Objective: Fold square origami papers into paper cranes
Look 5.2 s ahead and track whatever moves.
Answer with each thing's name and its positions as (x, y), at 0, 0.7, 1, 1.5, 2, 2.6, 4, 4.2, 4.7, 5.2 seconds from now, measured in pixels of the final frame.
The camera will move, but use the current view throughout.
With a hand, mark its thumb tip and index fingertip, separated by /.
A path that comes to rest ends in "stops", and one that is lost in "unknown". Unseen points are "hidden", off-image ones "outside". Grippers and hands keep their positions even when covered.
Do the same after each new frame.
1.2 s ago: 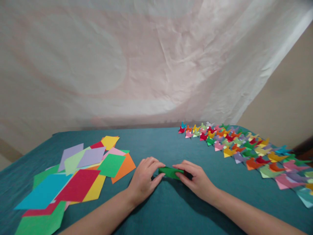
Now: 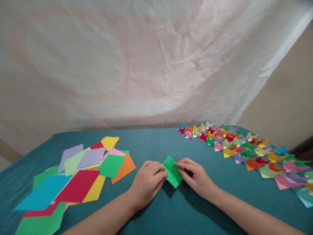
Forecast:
left hand: (166, 178)/(170, 177) (162, 178)/(168, 178) (163, 177)/(168, 176) (162, 169)/(163, 172) (179, 205)/(180, 176) unknown
right hand: (180, 170)/(172, 166) (185, 172)/(175, 170) (183, 173)/(177, 174) (179, 167)/(183, 176) (179, 166)/(181, 173) (179, 167)/(176, 165) (182, 164)/(177, 165) (180, 166)/(177, 165) (179, 167)/(177, 165) (178, 171)/(171, 170)

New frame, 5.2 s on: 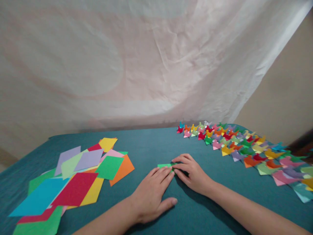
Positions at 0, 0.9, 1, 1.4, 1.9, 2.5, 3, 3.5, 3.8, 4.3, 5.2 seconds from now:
left hand: (178, 203)/(178, 175) (170, 190)/(172, 171) (170, 191)/(172, 171) (170, 194)/(171, 172) (170, 194)/(172, 172) (170, 195)/(173, 174) (170, 196)/(174, 175) (170, 194)/(173, 176) (168, 189)/(166, 178) (165, 187)/(161, 181) (158, 168)/(160, 164)
right hand: (177, 171)/(170, 170) (177, 175)/(168, 174) (178, 177)/(168, 176) (175, 181)/(168, 177) (177, 182)/(171, 177) (182, 178)/(181, 180) (179, 176)/(174, 177) (178, 179)/(175, 177) (178, 179)/(176, 177) (183, 177)/(182, 178) (170, 177)/(168, 164)

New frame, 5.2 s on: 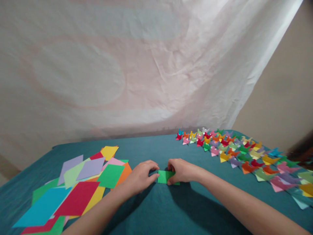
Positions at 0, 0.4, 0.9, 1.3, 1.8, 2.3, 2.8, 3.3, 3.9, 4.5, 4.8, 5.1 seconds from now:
green origami paper: (166, 177) (172, 167) (171, 169) (170, 171) (170, 171) (171, 171) (170, 171) (170, 171) (171, 172) (170, 171) (169, 171) (170, 174)
left hand: (158, 175)/(161, 171) (166, 164)/(164, 156) (169, 170)/(170, 164) (168, 167)/(170, 165) (169, 167)/(170, 164) (169, 167)/(171, 164) (169, 167)/(171, 164) (169, 166)/(171, 164) (170, 170)/(171, 165) (170, 171)/(171, 166) (170, 173)/(171, 167) (170, 172)/(170, 170)
right hand: (170, 185)/(169, 171) (173, 168)/(177, 170) (173, 171)/(176, 174) (179, 165)/(178, 158) (177, 167)/(176, 163) (177, 168)/(175, 163) (176, 170)/(175, 163) (176, 170)/(175, 163) (175, 171)/(174, 164) (176, 168)/(173, 166) (175, 170)/(173, 169) (175, 170)/(173, 171)

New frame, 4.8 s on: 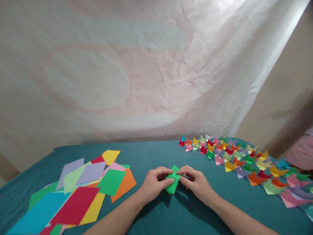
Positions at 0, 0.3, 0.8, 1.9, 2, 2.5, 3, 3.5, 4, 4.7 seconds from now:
left hand: (174, 181)/(175, 174) (174, 181)/(174, 179) (174, 176)/(173, 179) (173, 176)/(173, 173) (173, 177)/(173, 174) (175, 177)/(174, 174) (173, 176)/(172, 177) (173, 177)/(172, 180) (174, 179)/(173, 184) (175, 178)/(174, 182)
right hand: (179, 178)/(177, 177) (179, 178)/(177, 179) (179, 180)/(176, 181) (179, 178)/(178, 180) (178, 179)/(177, 180) (180, 176)/(180, 182) (181, 176)/(180, 181) (180, 178)/(181, 182) (181, 179)/(179, 182) (177, 181)/(181, 187)

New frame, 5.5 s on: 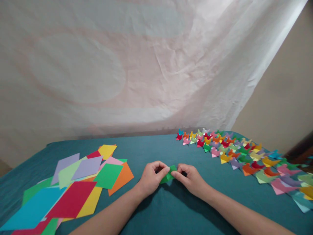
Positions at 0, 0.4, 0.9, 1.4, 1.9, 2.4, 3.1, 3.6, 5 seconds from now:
green origami paper: (170, 175) (169, 171) (170, 172) (172, 167) (172, 165) (172, 167) stops
left hand: (171, 168)/(169, 173) (168, 164)/(170, 172) (170, 169)/(168, 172) (167, 166)/(169, 164) (170, 171)/(173, 161) (172, 173)/(174, 162) (174, 177)/(178, 165) (174, 175)/(178, 166) (173, 172)/(174, 174)
right hand: (173, 173)/(180, 180) (176, 168)/(180, 174) (175, 170)/(179, 175) (178, 164)/(177, 167) (178, 164)/(176, 166) (177, 165)/(176, 166) (177, 167)/(173, 168) (177, 168)/(173, 169) (177, 169)/(174, 172)

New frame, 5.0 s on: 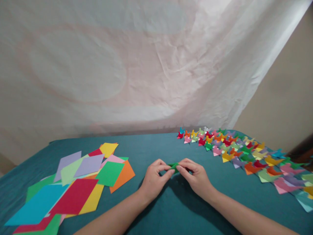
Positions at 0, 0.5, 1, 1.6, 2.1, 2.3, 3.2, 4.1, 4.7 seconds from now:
green origami paper: (174, 167) (176, 171) (174, 173) (169, 175) stops
left hand: (174, 170)/(175, 172) (172, 168)/(169, 167) (171, 170)/(170, 166) (167, 169)/(171, 168) (166, 172)/(170, 168) (164, 171)/(170, 168) (162, 174)/(169, 167) stops
right hand: (178, 167)/(175, 170) (177, 167)/(176, 171) (176, 168)/(174, 171) (175, 176)/(167, 176) (174, 176)/(166, 175) (174, 176)/(166, 175) (177, 176)/(163, 171) (177, 177)/(163, 175) (189, 186)/(168, 184)

